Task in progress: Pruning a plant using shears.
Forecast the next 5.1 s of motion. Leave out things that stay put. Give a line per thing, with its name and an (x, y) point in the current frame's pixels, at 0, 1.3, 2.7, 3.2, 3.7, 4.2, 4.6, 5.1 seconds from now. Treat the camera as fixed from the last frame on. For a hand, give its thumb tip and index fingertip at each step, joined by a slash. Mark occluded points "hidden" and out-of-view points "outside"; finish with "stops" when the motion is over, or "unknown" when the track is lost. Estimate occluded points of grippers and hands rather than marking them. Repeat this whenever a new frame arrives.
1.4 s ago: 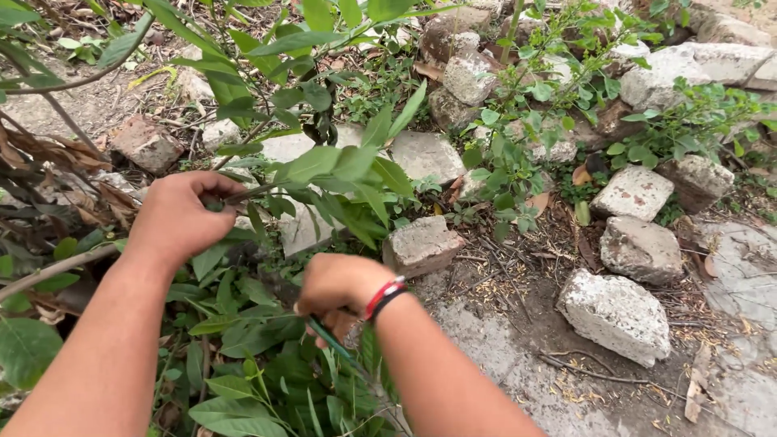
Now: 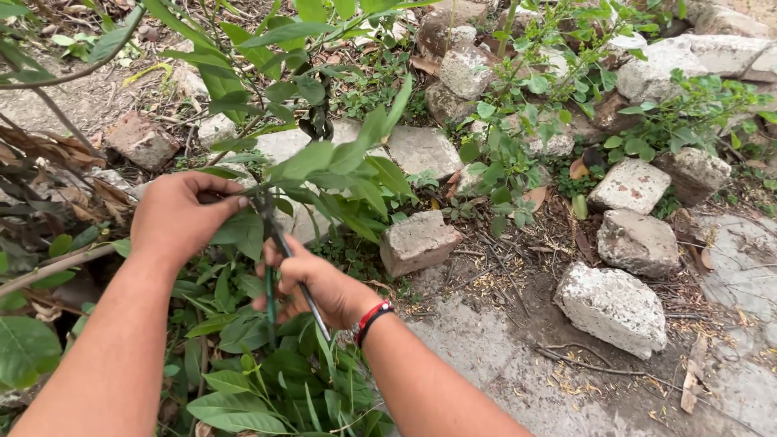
green-handled pruning shears: (279, 255) (248, 260) (278, 266) (275, 266) (279, 258) (292, 256) (287, 250) (285, 241)
leafy green branch: (325, 172) (317, 185) (332, 196) (332, 180) (332, 186) stops
left hand: (243, 206)/(236, 193) (234, 206)/(247, 190) (240, 195)/(233, 206) (249, 190)/(243, 202) (257, 200)/(265, 181) (261, 192)/(277, 188) (269, 194)/(267, 184) (261, 195)/(268, 185)
right hand: (284, 283)/(272, 257) (234, 307)/(259, 258) (260, 281)/(276, 252) (257, 296)/(283, 263) (266, 284)/(296, 256) (278, 273)/(311, 249) (279, 288)/(303, 253) (281, 282)/(302, 240)

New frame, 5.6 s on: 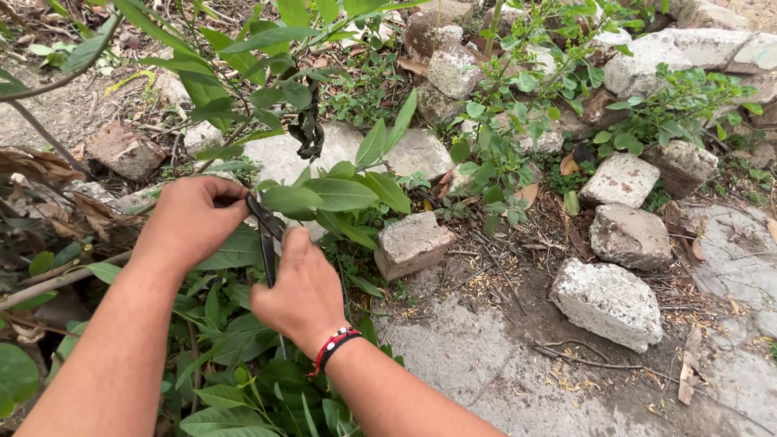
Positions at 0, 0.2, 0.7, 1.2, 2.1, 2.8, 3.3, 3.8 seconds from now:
green-handled pruning shears: (268, 243) (307, 259) (274, 276) (282, 251) (283, 251) (281, 260) (282, 262) (277, 242)
leafy green branch: (328, 192) (331, 189) (333, 194) (330, 190) (331, 193) (315, 227) (325, 205) (313, 190)
left hand: (244, 206)/(241, 196) (253, 208)/(248, 193) (258, 208)/(250, 204) (267, 210)/(252, 204) (273, 206)/(242, 219) (277, 216)/(245, 225) (263, 188)/(223, 200) (265, 195)/(229, 207)
right hand: (265, 280)/(293, 242) (286, 248)/(311, 231) (257, 305)/(283, 272) (271, 281)/(282, 250) (266, 282)/(287, 250) (270, 277)/(284, 277) (265, 292)/(287, 254) (265, 268)/(283, 230)

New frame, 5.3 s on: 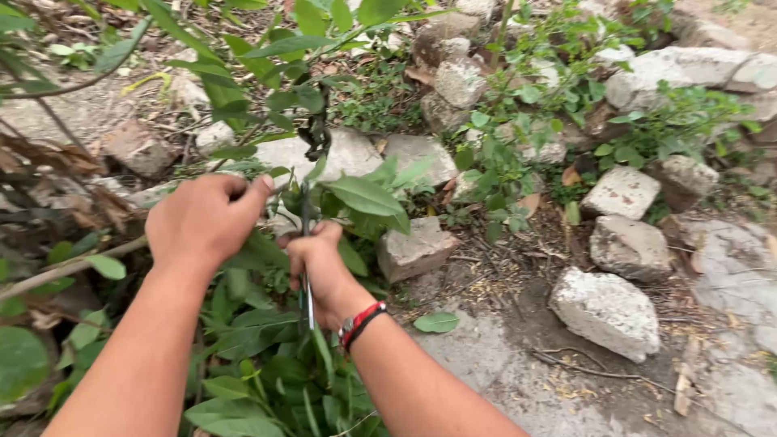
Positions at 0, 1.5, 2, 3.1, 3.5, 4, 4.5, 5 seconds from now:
green-handled pruning shears: (305, 240) (280, 248) (275, 260) (250, 243) (255, 262) (278, 294) (214, 362) (152, 332)
leafy green branch: (340, 197) (293, 192) (265, 171) (262, 175) (274, 190) (99, 86) (6, 155) (157, 166)
left hand: (274, 190)/(251, 198) (254, 207)/(246, 192) (230, 191)/(227, 172) (234, 197)/(231, 184) (245, 205)/(245, 190) (57, 114)/(5, 67) outside/(2, 163) (91, 199)/(97, 180)
right hand: (293, 255)/(315, 227) (288, 281)/(264, 246) (281, 292)/(246, 247) (255, 289)/(235, 237) (268, 272)/(239, 264) (269, 323)/(279, 287) (224, 365)/(202, 384) (160, 372)/(153, 349)

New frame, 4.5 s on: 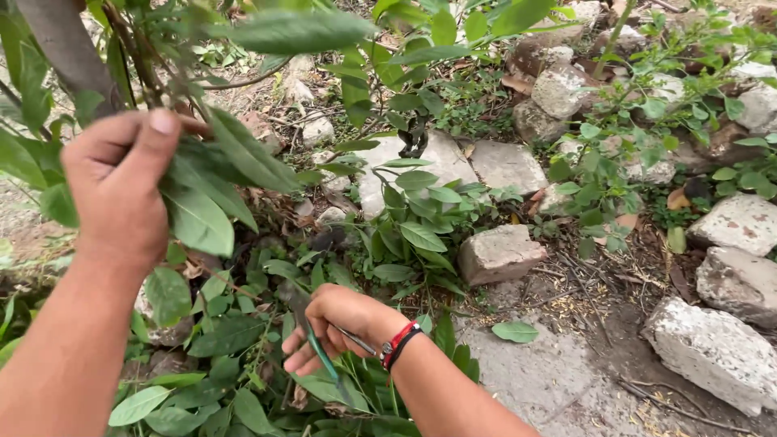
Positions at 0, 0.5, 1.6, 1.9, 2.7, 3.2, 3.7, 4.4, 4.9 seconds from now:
green-handled pruning shears: (307, 322) (268, 284) (289, 255) (297, 256) (301, 271) (300, 273) (298, 274) (319, 268) (296, 275)
leafy green branch: (206, 121) (283, 144) (323, 162) (337, 177) (353, 219) (357, 225) (361, 236) (374, 228) (381, 250)
left hand: (175, 117)/(200, 128) (247, 164)/(251, 150) (247, 194)/(255, 176) (259, 203)/(262, 189) (283, 231)/(275, 223) (284, 235)/(279, 225) (289, 239)/(285, 230) (296, 240)/(290, 230) (259, 227)/(281, 205)
right hand: (316, 326)/(296, 339) (271, 320)/(266, 300) (293, 326)/(285, 274) (301, 324)/(295, 270) (303, 313)/(300, 277) (298, 305)/(313, 260) (283, 305)/(285, 293) (303, 287)/(300, 272) (286, 314)/(280, 292)

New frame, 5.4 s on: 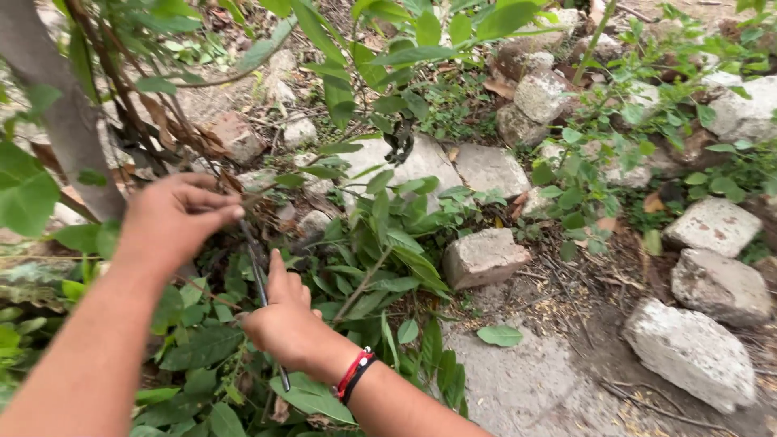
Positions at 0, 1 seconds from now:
left hand: (234, 215)/(229, 200) (264, 206)/(260, 205)
right hand: (249, 333)/(282, 251) (253, 302)/(274, 229)

